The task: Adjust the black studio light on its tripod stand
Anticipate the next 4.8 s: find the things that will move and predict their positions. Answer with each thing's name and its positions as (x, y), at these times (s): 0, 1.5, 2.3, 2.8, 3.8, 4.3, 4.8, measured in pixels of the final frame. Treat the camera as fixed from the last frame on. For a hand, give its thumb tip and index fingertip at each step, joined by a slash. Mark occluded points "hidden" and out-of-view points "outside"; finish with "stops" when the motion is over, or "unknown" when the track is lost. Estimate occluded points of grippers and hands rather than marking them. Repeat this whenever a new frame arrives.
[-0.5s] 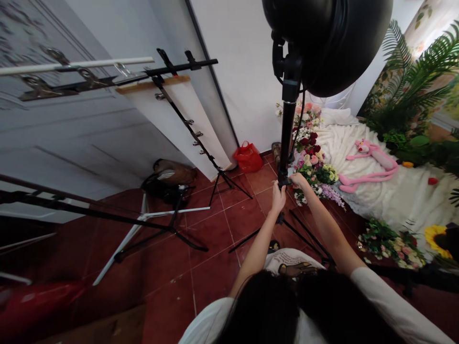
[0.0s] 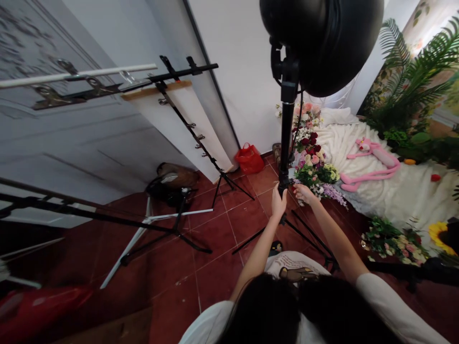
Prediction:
left hand: (284, 189)/(280, 184) (415, 270)/(410, 269) unknown
right hand: (291, 184)/(293, 187) (410, 280)/(405, 297) (407, 263)/(417, 267) (452, 253)/(455, 256) (405, 284)/(416, 298) (408, 281)/(404, 292) (400, 284)/(408, 292)

